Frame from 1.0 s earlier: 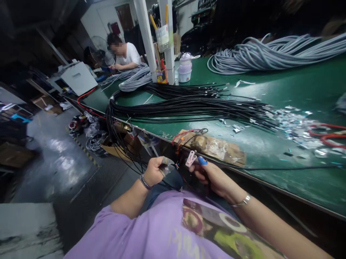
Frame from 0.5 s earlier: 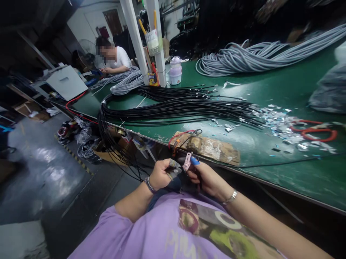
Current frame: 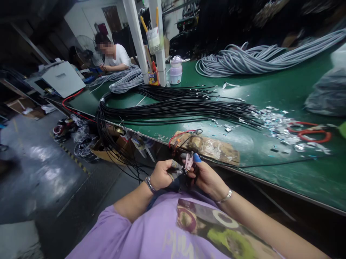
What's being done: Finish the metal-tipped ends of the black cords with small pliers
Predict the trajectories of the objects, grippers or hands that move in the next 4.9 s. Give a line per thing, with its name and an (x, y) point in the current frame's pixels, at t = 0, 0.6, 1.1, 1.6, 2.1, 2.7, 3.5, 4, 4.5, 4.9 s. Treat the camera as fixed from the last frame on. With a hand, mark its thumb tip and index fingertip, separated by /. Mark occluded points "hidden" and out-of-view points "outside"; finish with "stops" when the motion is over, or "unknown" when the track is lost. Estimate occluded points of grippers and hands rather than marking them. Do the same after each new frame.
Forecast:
black metal-tipped cord: (180, 170) (181, 171) (180, 182) hidden hidden hidden hidden hidden hidden hidden
left hand: (184, 172)/(181, 172) (187, 174)/(183, 174) (182, 184)/(179, 183) (173, 159)/(176, 161) (190, 107)/(188, 109) (244, 113)/(225, 122) (225, 119)/(218, 122) (233, 120)/(223, 120) (237, 115)/(220, 119) (240, 116)/(223, 121)
right hand: (191, 154)/(188, 164) (193, 154)/(188, 165) (192, 165)/(188, 176) (210, 181)/(204, 184) (217, 126)/(221, 129) (236, 111)/(235, 115) (232, 112)/(231, 119) (236, 109)/(234, 118) (234, 111)/(233, 116) (236, 111)/(235, 118)

